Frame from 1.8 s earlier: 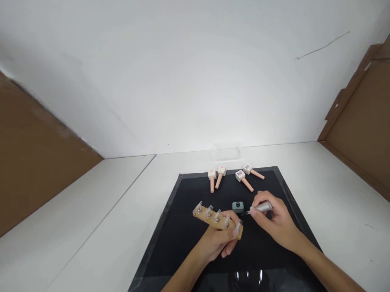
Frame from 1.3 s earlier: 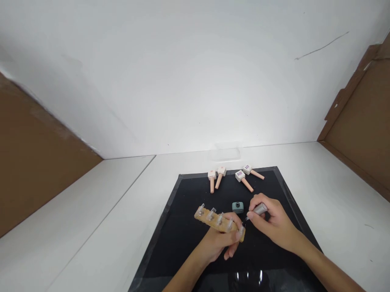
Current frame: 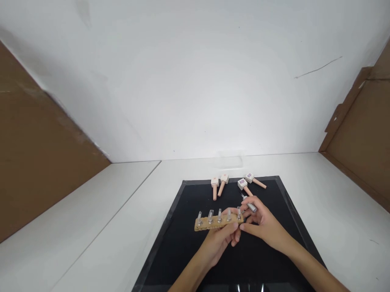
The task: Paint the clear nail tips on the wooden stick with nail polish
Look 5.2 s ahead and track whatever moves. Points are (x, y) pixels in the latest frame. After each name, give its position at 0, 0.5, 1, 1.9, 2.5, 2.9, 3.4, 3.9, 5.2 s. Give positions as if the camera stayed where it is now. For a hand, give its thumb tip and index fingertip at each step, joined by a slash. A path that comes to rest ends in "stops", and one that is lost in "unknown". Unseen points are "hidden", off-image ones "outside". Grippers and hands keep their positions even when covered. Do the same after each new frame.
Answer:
wooden stick with clear nail tips: (219, 221) (232, 211) (234, 215) (250, 256) (251, 257) (252, 258) (254, 259) (252, 260) (250, 258)
silver nail polish brush cap: (250, 205) (261, 196) (262, 198) (244, 205) (246, 204) (242, 208) (239, 207) (244, 200) (244, 202)
left hand: (240, 221)/(239, 215) (229, 212)/(225, 205) (224, 210)/(219, 210) (245, 242)/(242, 239) (243, 245)/(245, 238) (244, 246)/(246, 239) (244, 248)/(247, 239) (242, 249)/(245, 240) (241, 246)/(242, 239)
right hand: (239, 225)/(242, 207) (249, 215)/(255, 201) (257, 226)/(257, 201) (239, 206)/(236, 206) (242, 205)/(238, 206) (238, 210)/(234, 208) (236, 211)/(232, 210) (241, 202)/(238, 202) (241, 204)/(239, 203)

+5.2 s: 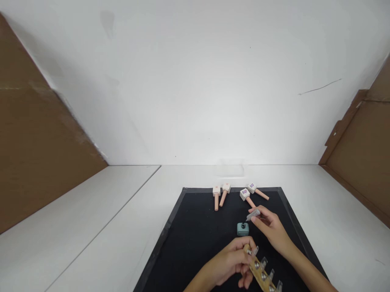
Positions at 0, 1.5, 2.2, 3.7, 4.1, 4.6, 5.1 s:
silver nail polish brush cap: (253, 214) (265, 221) (261, 233) (262, 232) (261, 235) (262, 234) (262, 232)
left hand: (253, 262)/(252, 255) (250, 247)/(249, 251) (249, 248)/(249, 248) (248, 246)/(247, 249) stops
right hand: (251, 216)/(247, 215) (266, 221)/(258, 220) (261, 234)/(255, 236) (263, 234)/(257, 237) (262, 237)/(256, 241) (263, 236)/(257, 242) (262, 233)/(258, 238)

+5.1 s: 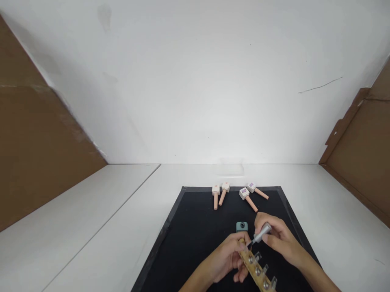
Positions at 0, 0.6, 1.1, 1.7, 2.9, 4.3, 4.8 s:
silver nail polish brush cap: (262, 233) (265, 224) (259, 233) (260, 228) (260, 235) (265, 229) (263, 230)
left hand: (247, 247)/(245, 250) (247, 250)/(246, 253) (251, 255)/(252, 255) stops
right hand: (262, 234)/(258, 239) (264, 224)/(261, 229) (255, 230)/(254, 237) (256, 224)/(257, 232) (259, 236)/(254, 238) (263, 229)/(259, 234) (260, 227)/(258, 234)

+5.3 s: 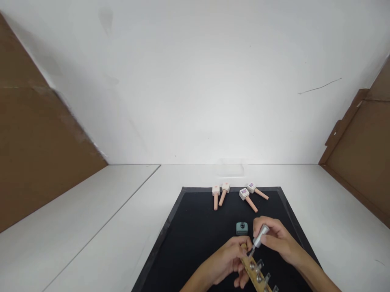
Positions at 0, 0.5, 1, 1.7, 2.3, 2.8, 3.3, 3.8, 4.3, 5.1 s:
wooden stick with clear nail tips: (258, 277) (254, 259) (243, 240) (239, 236) (245, 252) (246, 252) (247, 254) (249, 255) (248, 255) (249, 262)
silver nail polish brush cap: (261, 236) (270, 210) (256, 210) (256, 214) (275, 224) (263, 244) (267, 240) (265, 243) (266, 247) (267, 236)
left hand: (249, 255)/(248, 255) (244, 250)/(242, 254) (227, 254)/(225, 252) (232, 240)/(228, 236) (247, 255)/(239, 255) (248, 261)/(245, 259) (246, 265)/(245, 262) (245, 270)/(247, 265) (249, 267)/(246, 260) (249, 259)/(243, 260)
right hand: (259, 235)/(256, 241) (271, 208)/(265, 210) (256, 209)/(251, 208) (257, 214)/(251, 213) (274, 223)/(266, 224) (256, 249)/(257, 248) (261, 241)/(264, 244) (253, 240)/(268, 249) (257, 252)/(264, 256) (257, 233)/(267, 242)

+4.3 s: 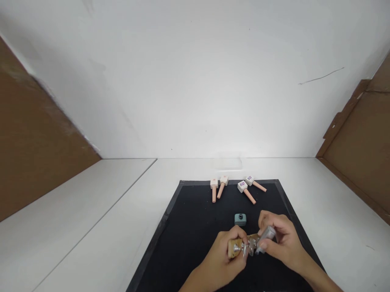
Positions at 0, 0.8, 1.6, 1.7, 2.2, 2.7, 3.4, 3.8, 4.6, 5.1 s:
wooden stick with clear nail tips: (247, 244) (248, 251) (248, 264) (250, 265) (250, 266) (249, 265) (242, 230) (240, 238) (252, 258) (251, 258)
silver nail polish brush cap: (266, 237) (266, 226) (264, 232) (263, 232) (263, 234) (263, 234) (260, 212) (261, 206) (245, 215) (251, 209)
left hand: (247, 256)/(245, 249) (248, 249)/(242, 250) (240, 248)/(241, 248) (241, 249)/(243, 248) (242, 251)/(244, 249) (241, 250)/(242, 246) (238, 225)/(236, 223) (247, 233)/(240, 235) (258, 255)/(253, 251) (256, 255)/(252, 251)
right hand: (257, 242)/(264, 246) (256, 223)/(267, 232) (260, 238)/(257, 235) (260, 239)/(256, 238) (261, 237)/(260, 242) (258, 238)/(259, 242) (254, 208)/(255, 213) (253, 205)/(254, 206) (240, 218)/(237, 215) (245, 211)/(242, 208)

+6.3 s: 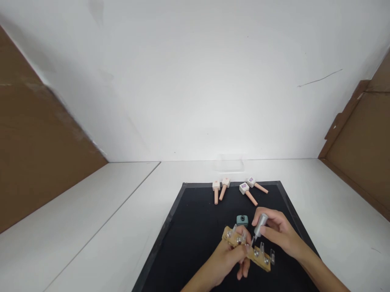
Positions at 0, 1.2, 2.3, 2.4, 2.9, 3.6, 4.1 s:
wooden stick with clear nail tips: (247, 249) (247, 252) (242, 251) (240, 249) (230, 228) (228, 231) (235, 241)
silver nail polish brush cap: (260, 225) (263, 217) (265, 215) (266, 212) (255, 210) (265, 208) (262, 227)
left hand: (254, 246)/(247, 245) (252, 251)/(246, 248) (243, 247)/(240, 246) (240, 244)/(239, 243) (236, 229)/(233, 224) (239, 227)/(236, 232) (251, 240)/(245, 245)
right hand: (257, 224)/(254, 229) (260, 218)/(258, 222) (263, 215)/(259, 217) (265, 211)/(259, 212) (252, 212)/(248, 208) (262, 209)/(256, 207) (257, 231)/(256, 233)

